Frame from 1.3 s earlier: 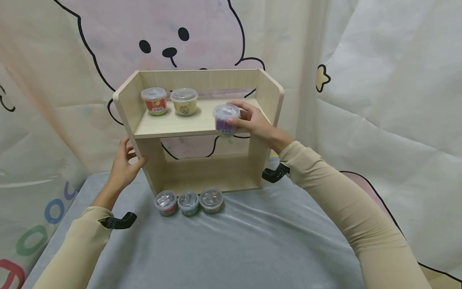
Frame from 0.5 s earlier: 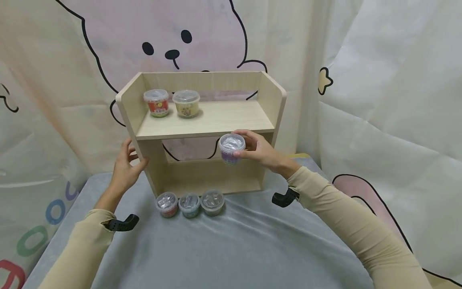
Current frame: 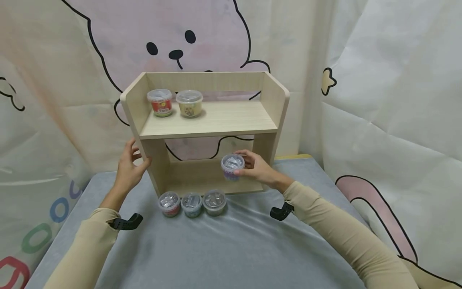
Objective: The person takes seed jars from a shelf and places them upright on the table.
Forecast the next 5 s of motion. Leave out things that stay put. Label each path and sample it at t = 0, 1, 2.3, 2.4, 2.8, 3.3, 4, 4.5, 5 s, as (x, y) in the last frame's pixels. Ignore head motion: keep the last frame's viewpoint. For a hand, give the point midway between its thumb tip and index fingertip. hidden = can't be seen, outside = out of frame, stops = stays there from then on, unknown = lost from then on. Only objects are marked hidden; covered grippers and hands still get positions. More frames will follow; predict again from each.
seed jar with purple label: (232, 167) (236, 194) stops
right hand: (237, 164) (239, 193) (236, 172) (233, 170) (224, 148) (211, 120) (210, 101) (197, 95) (193, 97)

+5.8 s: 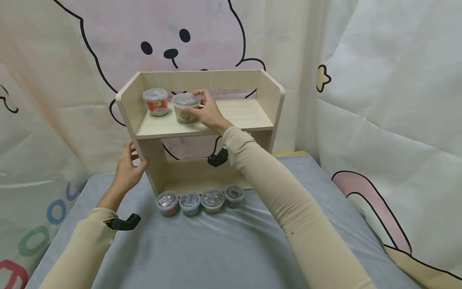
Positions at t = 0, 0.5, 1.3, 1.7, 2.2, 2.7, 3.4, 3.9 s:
seed jar with yellow label: (186, 108) (193, 112) (212, 123) (219, 134) (230, 149) (237, 159) (247, 173) (255, 178)
right hand: (190, 100) (194, 103) (215, 117) (224, 130) (234, 145) (239, 155) (251, 169) (259, 177)

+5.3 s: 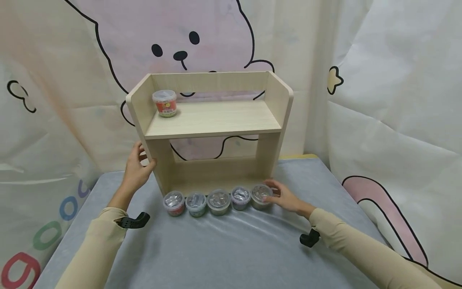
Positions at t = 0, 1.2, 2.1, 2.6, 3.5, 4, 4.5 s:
seed jar with red label: (165, 104) (165, 104) (165, 104) (165, 104) (161, 104) (161, 106) (158, 111)
right hand: (268, 190) (245, 150) (195, 108) (176, 100) (170, 89) (167, 95) (164, 101)

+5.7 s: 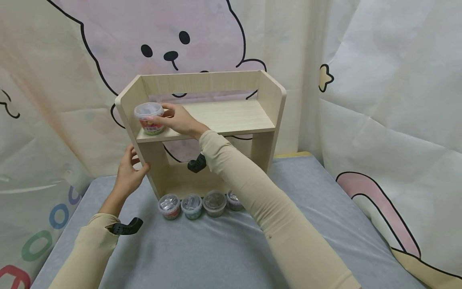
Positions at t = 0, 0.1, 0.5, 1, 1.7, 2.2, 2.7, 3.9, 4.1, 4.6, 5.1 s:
seed jar with red label: (150, 118) (151, 117) (154, 114) (168, 116) (196, 132) (216, 145) (239, 164) (276, 180) (279, 182) (280, 189) (280, 196)
right hand: (154, 112) (155, 111) (159, 107) (173, 108) (200, 125) (220, 141) (245, 161) (283, 177) (286, 180) (288, 187) (288, 194)

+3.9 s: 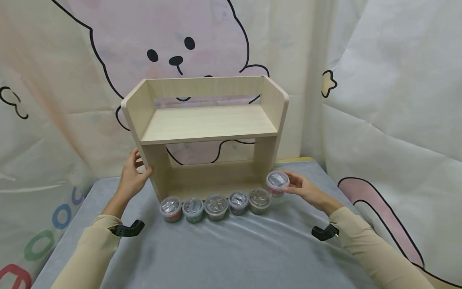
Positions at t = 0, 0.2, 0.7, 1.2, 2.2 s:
seed jar with red label: (277, 184) (281, 186) (281, 193) (281, 199) (282, 200)
right hand: (284, 181) (287, 183) (290, 191) (289, 197) (291, 198)

